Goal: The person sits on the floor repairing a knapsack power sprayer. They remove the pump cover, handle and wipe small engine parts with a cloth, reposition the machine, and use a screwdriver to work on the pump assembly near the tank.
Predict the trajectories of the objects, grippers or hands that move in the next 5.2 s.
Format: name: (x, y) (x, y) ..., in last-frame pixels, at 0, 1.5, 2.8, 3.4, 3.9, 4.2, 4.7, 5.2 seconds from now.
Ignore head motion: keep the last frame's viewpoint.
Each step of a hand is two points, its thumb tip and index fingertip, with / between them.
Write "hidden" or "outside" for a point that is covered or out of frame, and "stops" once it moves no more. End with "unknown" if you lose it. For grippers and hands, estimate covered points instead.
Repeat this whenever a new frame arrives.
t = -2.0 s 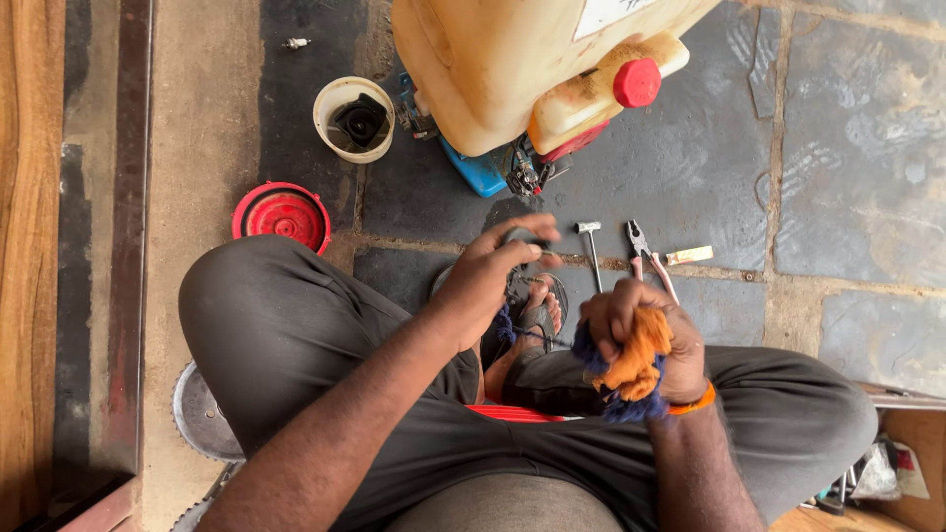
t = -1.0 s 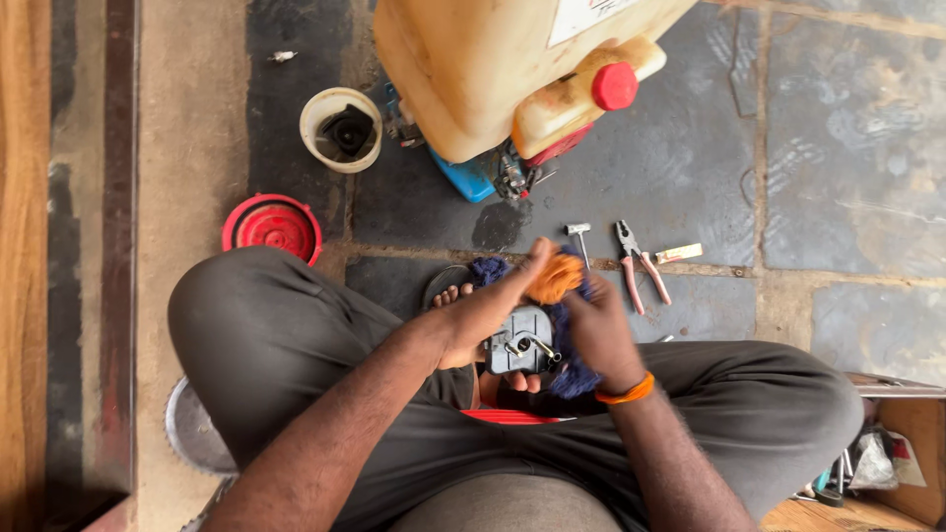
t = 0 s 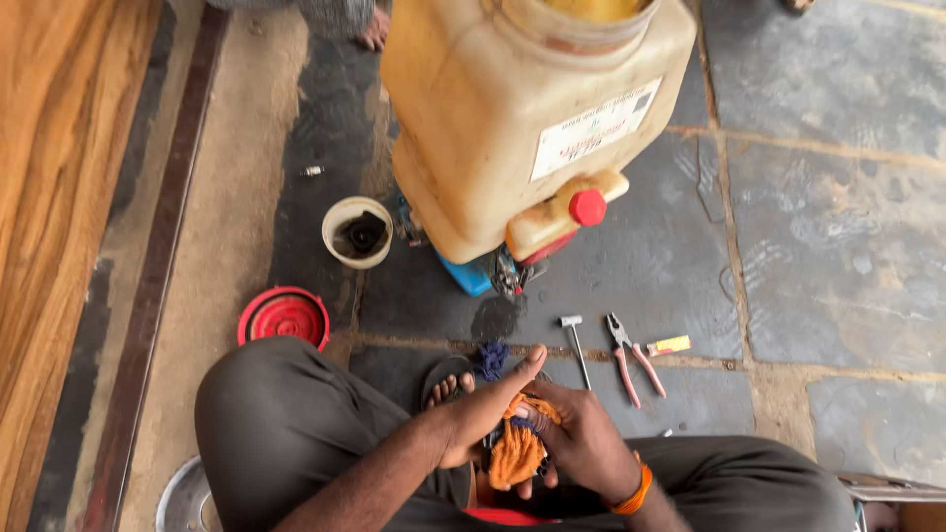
orange and navy cleaning rag: (519, 443) (494, 415) (486, 395) (500, 384) (507, 366) (495, 357) (479, 335) (458, 304)
black plastic air filter housing: hidden hidden (479, 350) (442, 333) (459, 348) (438, 339) (408, 300) (427, 338)
left hand: (532, 355)/(561, 438) (535, 350)/(549, 432) (481, 328)/(508, 311) (440, 323)/(470, 285) (454, 337)/(483, 300) (430, 318)/(447, 300) (394, 279)/(425, 261) (417, 287)/(445, 281)
right hand: (519, 413)/(508, 400) (501, 428)/(507, 389) (484, 394)/(491, 380) (507, 371)/(506, 357) (514, 353)/(517, 345) (505, 340)/(505, 335) (453, 364)/(460, 353) (472, 337)/(482, 292)

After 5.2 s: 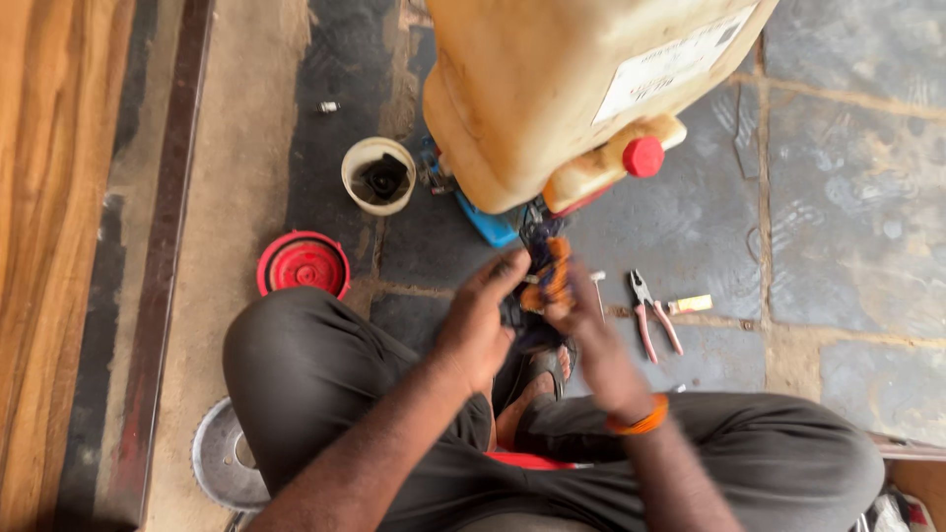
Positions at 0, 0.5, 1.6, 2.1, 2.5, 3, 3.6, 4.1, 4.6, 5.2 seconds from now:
orange and navy cleaning rag: (545, 272) (574, 299) (659, 311) (616, 348) (640, 334) (645, 332) (628, 338) (626, 335) (617, 335) (595, 363)
black plastic air filter housing: (520, 307) (538, 329) (589, 346) (589, 349) (604, 348) (612, 347) (590, 349) (583, 349) (573, 347) (544, 405)
left hand: (514, 255)/(537, 248) (544, 287)/(558, 287) (591, 366)/(618, 311) (586, 371)/(618, 291) (602, 367)/(635, 291) (605, 371)/(637, 297) (592, 362)/(621, 297) (590, 355)/(607, 289) (585, 356)/(599, 296) (576, 389)/(578, 345)
right hand: (563, 307)/(570, 260) (568, 318)/(570, 293) (676, 295)/(650, 285) (614, 331)/(595, 329) (665, 314)/(627, 314) (651, 318)/(629, 317) (606, 363)/(610, 350) (615, 343)/(609, 325) (592, 334)/(590, 332) (581, 391)/(571, 368)

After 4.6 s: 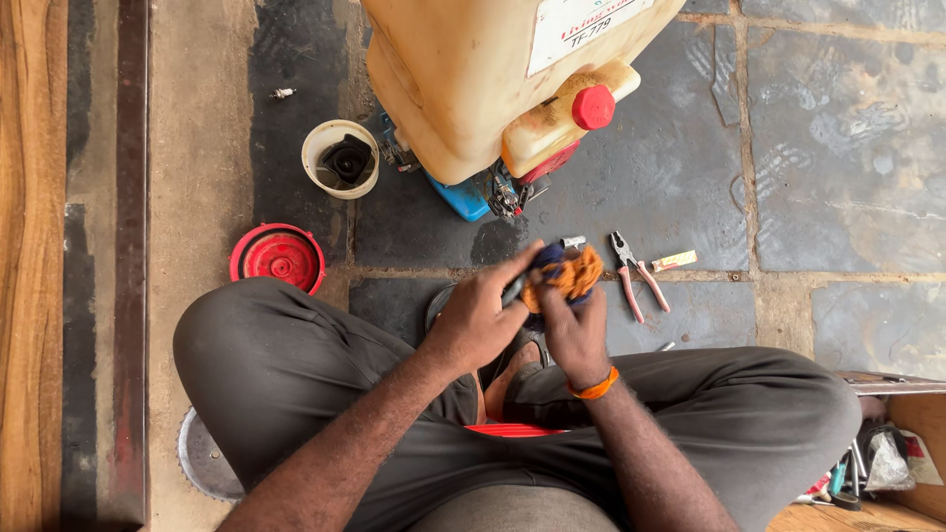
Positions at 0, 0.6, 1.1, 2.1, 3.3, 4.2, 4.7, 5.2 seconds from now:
orange and navy cleaning rag: (562, 276) (541, 307) (551, 309) (596, 258) (471, 300) (468, 270) (452, 289) (480, 269)
black plastic air filter housing: (513, 291) (489, 352) (502, 362) (481, 274) (457, 279) (420, 247) (396, 226) (422, 232)
left hand: (525, 298)/(535, 237) (514, 331)/(523, 291) (528, 295)/(557, 334) (462, 225)/(494, 237) (436, 235)/(460, 249) (442, 232)/(468, 244) (352, 188)/(384, 194) (433, 212)/(441, 199)
right hand: (536, 278)/(536, 277) (528, 335)/(519, 315) (520, 330)/(528, 307) (591, 244)/(591, 236) (486, 323)/(459, 294) (485, 296)/(469, 267) (470, 324)/(449, 281) (474, 283)/(478, 259)

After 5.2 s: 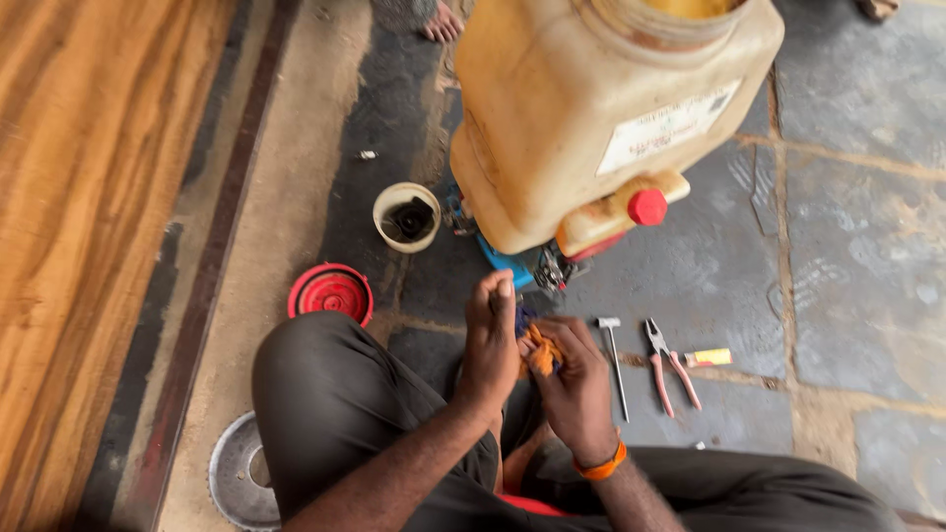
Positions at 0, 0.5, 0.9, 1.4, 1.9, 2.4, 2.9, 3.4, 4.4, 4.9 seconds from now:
orange and navy cleaning rag: (535, 340) (536, 360) (562, 366) (561, 387) (573, 384) (536, 375) (532, 377) (600, 404) (571, 385) (571, 394)
black plastic air filter housing: (483, 298) (504, 306) (521, 324) (526, 327) (521, 336) (517, 344) (509, 348) (524, 360) (525, 331) (543, 333)
left hand: (501, 283)/(506, 272) (517, 294)/(512, 287) (542, 320)/(529, 304) (538, 318)/(536, 300) (539, 315)/(542, 309) (491, 301)/(522, 321) (472, 304)/(509, 328) (518, 312)/(523, 317) (537, 322)/(517, 300) (544, 332)/(538, 284)
right hand: (528, 352)/(534, 331) (525, 375)/(525, 343) (537, 361)/(531, 358) (540, 381)/(534, 373) (560, 377)/(564, 378) (545, 405)/(531, 369) (540, 408)/(533, 376) (618, 372)/(615, 376) (542, 374)/(556, 349) (546, 377)/(557, 371)

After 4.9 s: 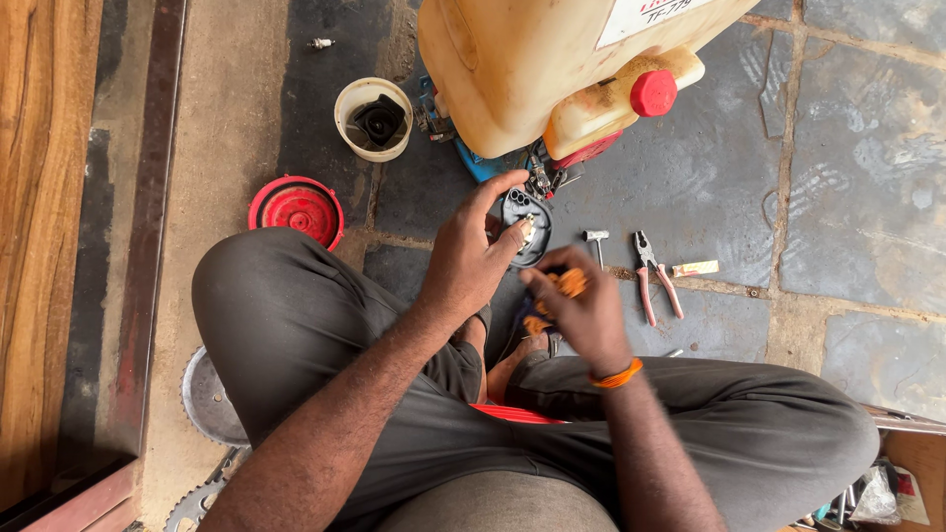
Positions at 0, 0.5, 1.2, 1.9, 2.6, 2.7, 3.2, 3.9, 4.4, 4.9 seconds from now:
orange and navy cleaning rag: (553, 296) (574, 284) (606, 276) (586, 283) (584, 323) stops
black plastic air filter housing: (523, 228) (532, 226) (543, 231) (527, 227) (598, 271) (621, 269) (608, 259) (575, 208) (535, 181) (525, 172)
small metal carburetor: (540, 177) (540, 177) (540, 177) (540, 177) (540, 177) (540, 177) (540, 177) (502, 180) (499, 180) (490, 176)
left hand: (525, 227)/(518, 171) (524, 227)/(526, 175) (540, 234)/(527, 214) (531, 230)/(530, 215) (531, 213)/(524, 230) (522, 183)/(515, 208) (517, 156)/(523, 164) (496, 174)/(506, 174) (508, 174)/(504, 174) (508, 172)/(503, 175)
right hand: (526, 278)/(539, 272) (539, 272)/(562, 240) (576, 257)/(585, 222) (577, 271)/(600, 260) (616, 269)/(600, 256) (647, 267)/(628, 251) (627, 247)/(613, 247) (593, 198)/(574, 199) (549, 172)/(540, 173) (533, 157)/(527, 160)

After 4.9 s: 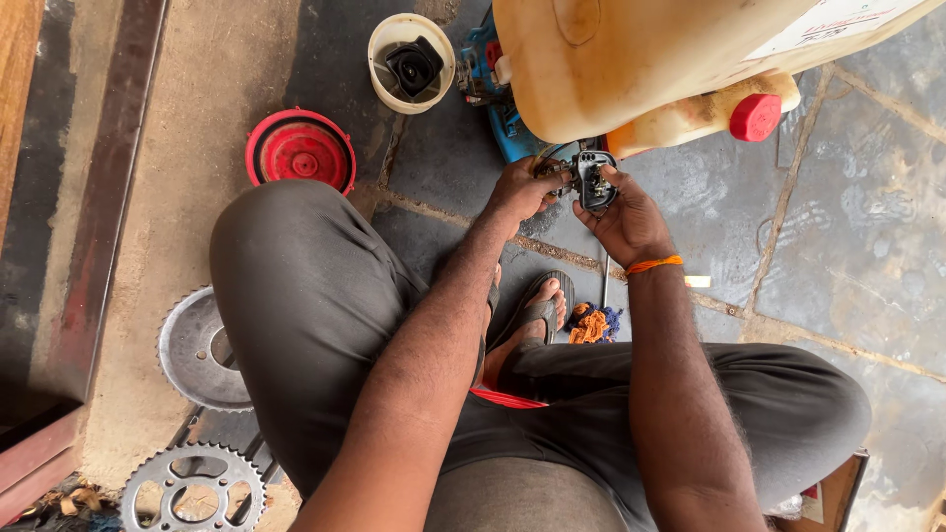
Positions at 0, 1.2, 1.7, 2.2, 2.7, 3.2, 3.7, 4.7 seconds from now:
black plastic air filter housing: (596, 180) (593, 173) (585, 172) (576, 166) (581, 177) (586, 176) (582, 184) (578, 183)
left hand: (573, 175)/(561, 174) (572, 172)/(566, 169) (578, 153)/(575, 158) (578, 156)/(571, 158) (579, 163)/(573, 166) (587, 169)/(579, 173) (586, 178)/(577, 187) (590, 175)/(578, 185)
right hand: (611, 168)/(599, 168) (604, 160)/(596, 163) (594, 160)/(598, 154) (588, 179)/(584, 172) (592, 189)/(594, 175) (599, 187)/(621, 186) (600, 193)/(605, 194) (600, 191)/(602, 183)

